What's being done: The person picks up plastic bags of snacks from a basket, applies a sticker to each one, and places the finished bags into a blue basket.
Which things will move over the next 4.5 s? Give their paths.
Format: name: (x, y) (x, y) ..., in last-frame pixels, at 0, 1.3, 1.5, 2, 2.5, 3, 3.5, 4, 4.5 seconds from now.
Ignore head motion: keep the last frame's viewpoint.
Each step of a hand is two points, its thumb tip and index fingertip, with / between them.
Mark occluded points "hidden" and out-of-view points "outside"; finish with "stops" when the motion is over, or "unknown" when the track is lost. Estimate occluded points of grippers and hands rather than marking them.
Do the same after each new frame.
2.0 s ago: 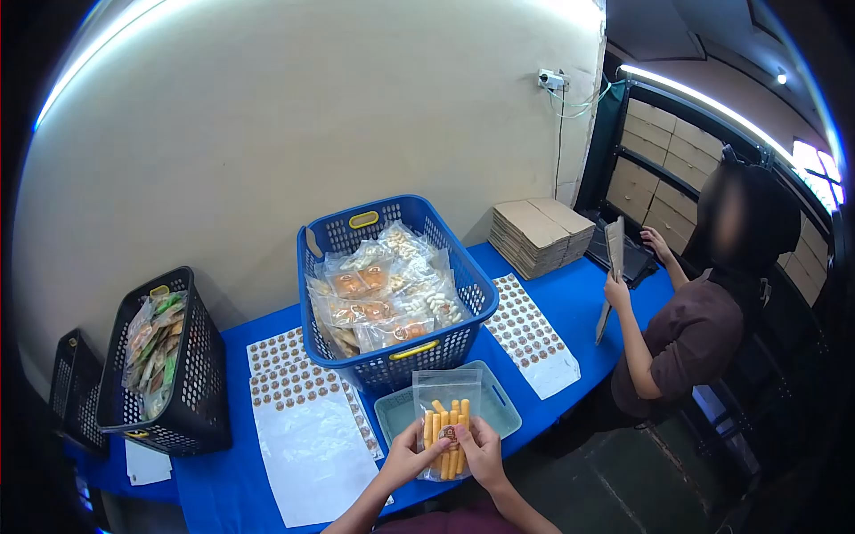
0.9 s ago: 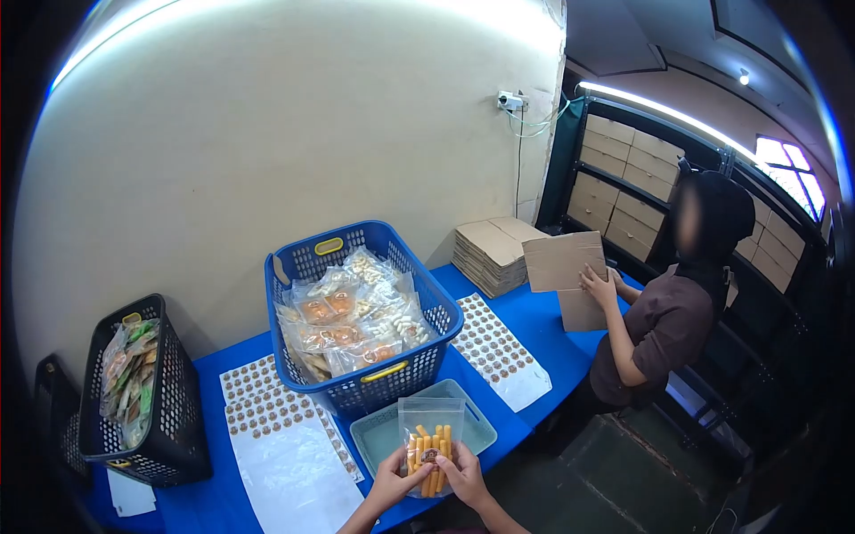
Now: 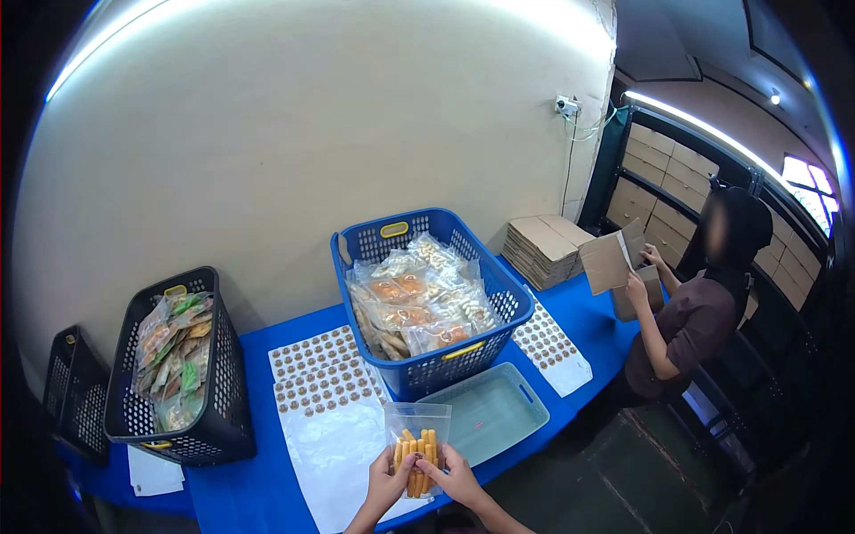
clear bag of yellow snack sticks: (418, 453) (379, 493) (389, 495) (392, 483) (429, 447) (463, 424) (467, 434) (463, 406) (494, 419)
left hand: (411, 457)/(410, 447) (374, 492)/(379, 488) (382, 501)/(385, 492) (386, 496)/(386, 487) (413, 442)/(415, 431) (453, 407)/(455, 410) (475, 413)/(473, 417) (442, 382)/(442, 391) (485, 397)/(484, 402)
right hand: (421, 463)/(425, 448) (381, 510)/(391, 488) (391, 506)/(399, 487) (396, 484)/(398, 476) (432, 458)/(437, 435) (487, 429)/(488, 409) (484, 423)/(492, 421) (481, 416)/(490, 413) (505, 413)/(506, 409)

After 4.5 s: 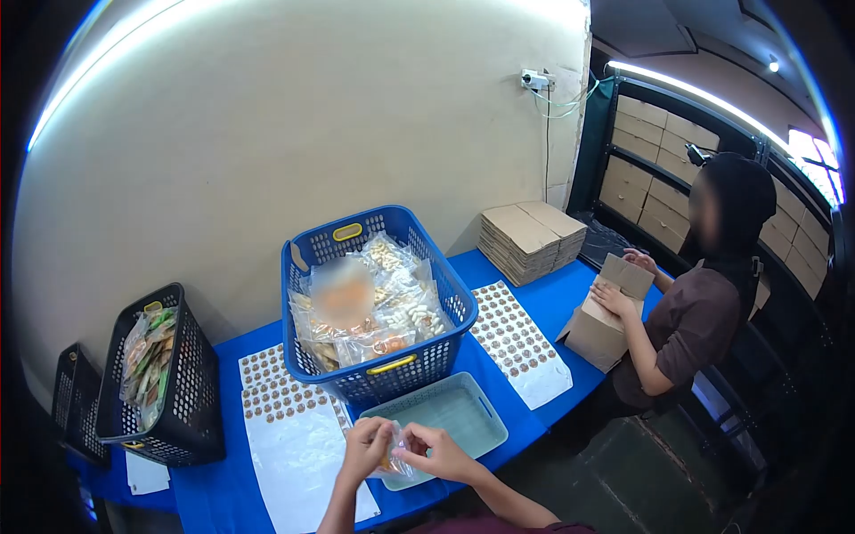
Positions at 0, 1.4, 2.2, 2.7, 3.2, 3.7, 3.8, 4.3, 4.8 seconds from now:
clear bag of yellow snack sticks: (393, 451) (373, 451) (383, 456) (428, 404) (459, 419) (463, 417) (461, 411) (297, 315) (372, 328)
left hand: (388, 425)/(390, 430) (360, 425)/(360, 431) (348, 399)/(362, 412) (379, 416)/(409, 411) (447, 460)/(443, 451) (448, 461)/(443, 456) (442, 455)/(436, 453) (326, 364)/(327, 365) (366, 397)/(344, 375)
right hand: (399, 449)/(405, 444) (389, 462)/(404, 461) (408, 463)/(401, 439) (446, 449)/(444, 439) (460, 458)/(458, 445) (464, 457)/(462, 447) (462, 455)/(458, 442) (528, 443)/(525, 436) (507, 444)/(504, 444)

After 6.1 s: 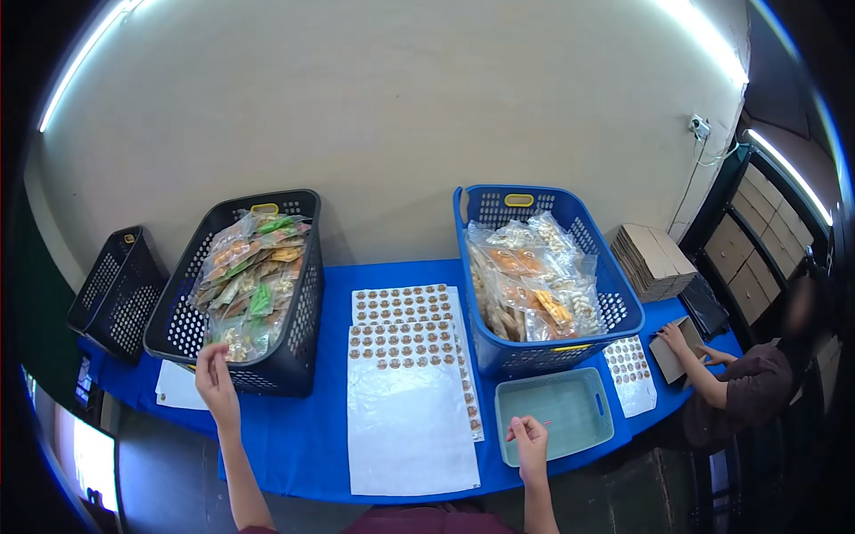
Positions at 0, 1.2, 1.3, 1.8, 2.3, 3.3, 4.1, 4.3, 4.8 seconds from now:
clear bag of green snack sticks: (259, 302) (257, 296) (258, 290) (294, 289) (424, 402) (265, 436) (271, 442) (272, 438) (311, 424)
round brown sticker: hidden hidden hidden hidden hidden (381, 365) (379, 369) (376, 376) (415, 413)
left hand: (220, 354)/(225, 349) (277, 322)/(273, 309) (273, 308)/(266, 293) (258, 322)/(240, 294) (373, 441)/(360, 412) (283, 453)/(277, 444) (286, 461)/(281, 453) (286, 458)/(283, 449) (320, 448)/(318, 433)
right hand: (516, 418)/(513, 429) (557, 488)/(587, 471) (562, 501)/(596, 485) (541, 488)/(580, 471) (406, 426)/(411, 414) (385, 379)/(386, 362) (383, 383)/(378, 372) (384, 390)/(375, 375) (419, 415)/(437, 395)

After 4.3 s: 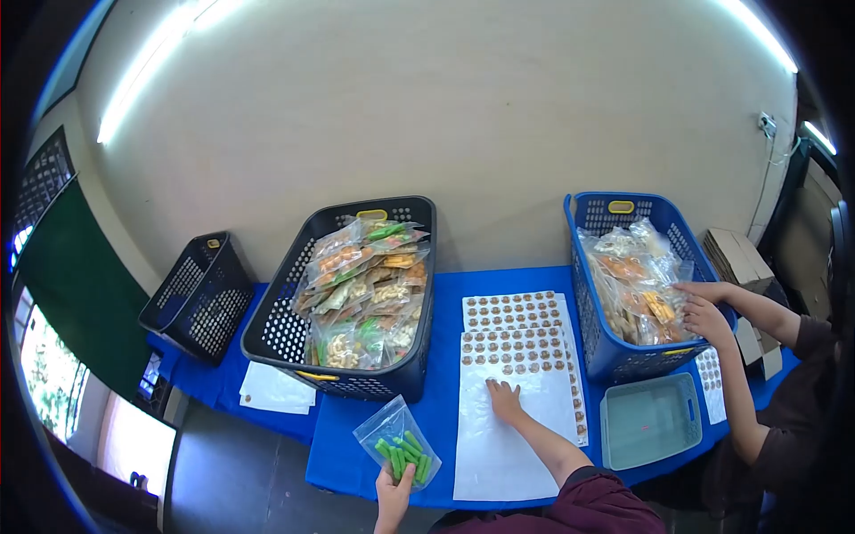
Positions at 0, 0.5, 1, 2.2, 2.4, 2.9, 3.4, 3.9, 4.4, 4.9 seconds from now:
clear bag of green snack sticks: (398, 446) (442, 431) (544, 428) (720, 395) (712, 392) (705, 392) (711, 396) (706, 406) (669, 405) (625, 418)
round brown sticker: (490, 382) (540, 417) (610, 454) (724, 407) (718, 403) (708, 401) (713, 403) (706, 412) (669, 412) (626, 426)
left hand: (412, 466)/(407, 456) (449, 455)/(446, 440) (547, 449)/(543, 433) (715, 399)/(712, 397) (706, 400)/(702, 393) (706, 405)/(697, 393) (709, 410)/(702, 398) (700, 415)/(697, 411) (664, 412)/(662, 409) (623, 438)/(618, 424)
right hand: (497, 396)/(489, 381) (543, 418)/(561, 399) (615, 459)/(614, 453) (728, 407)/(737, 397) (721, 403)/(730, 393) (712, 402)/(721, 391) (716, 406)/(729, 394) (714, 412)/(723, 389) (672, 414)/(673, 401) (635, 417)/(630, 421)

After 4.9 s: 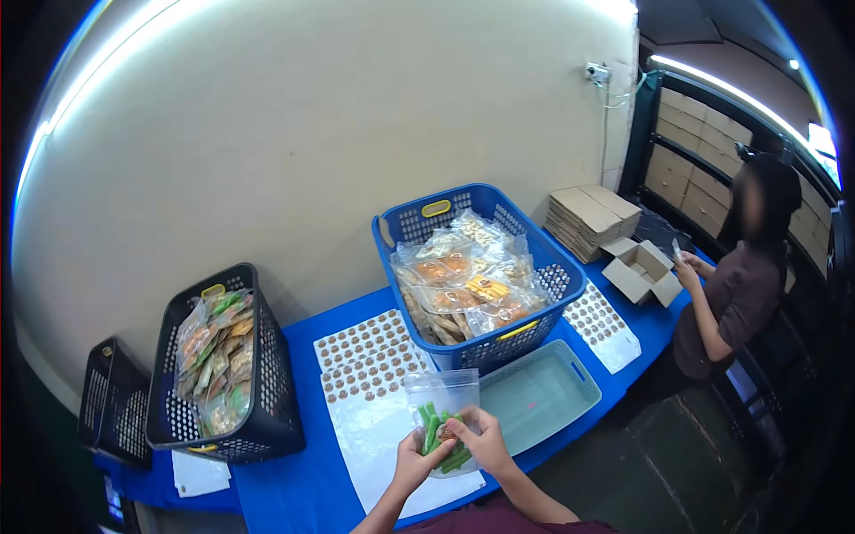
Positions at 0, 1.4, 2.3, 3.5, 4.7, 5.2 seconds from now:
clear bag of green snack sticks: (444, 423) (420, 477) (381, 469) (407, 433) (484, 400) (470, 399)
round brown sticker: (446, 431) (422, 485) (382, 479) (409, 439) (489, 407) (474, 409)
left hand: (450, 442)/(444, 429) (413, 483)/(410, 479) (373, 476)/(373, 469) (401, 438)/(402, 430) (448, 380)/(457, 380) (431, 376)/(447, 382)
right hand: (450, 422)/(451, 425) (436, 470)/(429, 476) (382, 481)/(387, 467) (408, 444)/(412, 432) (490, 399)/(489, 395) (488, 413)/(486, 397)

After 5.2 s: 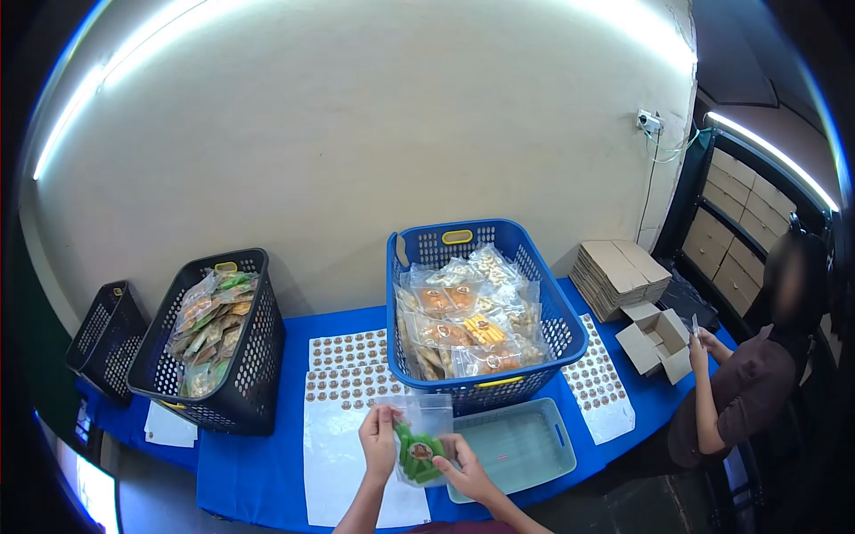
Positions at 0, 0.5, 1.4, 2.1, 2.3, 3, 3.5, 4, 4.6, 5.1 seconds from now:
clear bag of green snack sticks: (418, 441) (425, 466) (489, 473) (485, 466) (466, 475) (388, 465) (312, 458) (399, 491) (472, 451) (477, 441)
round brown sticker: (419, 451) hidden hidden hidden hidden hidden (318, 455) (400, 488) (474, 455) (479, 445)
left hand: (384, 407)/(400, 417) (418, 446)/(426, 444) (491, 443)/(490, 448) (491, 468)/(498, 449) (466, 465)/(473, 455) (372, 438)/(379, 444) (265, 423)/(273, 434) (350, 433)/(355, 462) (438, 452)/(447, 443) (469, 473)/(466, 468)
right hand: (432, 459)/(438, 442) (427, 453)/(436, 451) (506, 475)/(510, 475) (497, 461)/(502, 450) (485, 452)/(489, 443) (399, 479)/(414, 481) (422, 485)/(420, 493) (442, 494)/(433, 490) (503, 482)/(496, 476) (492, 485)/(487, 481)

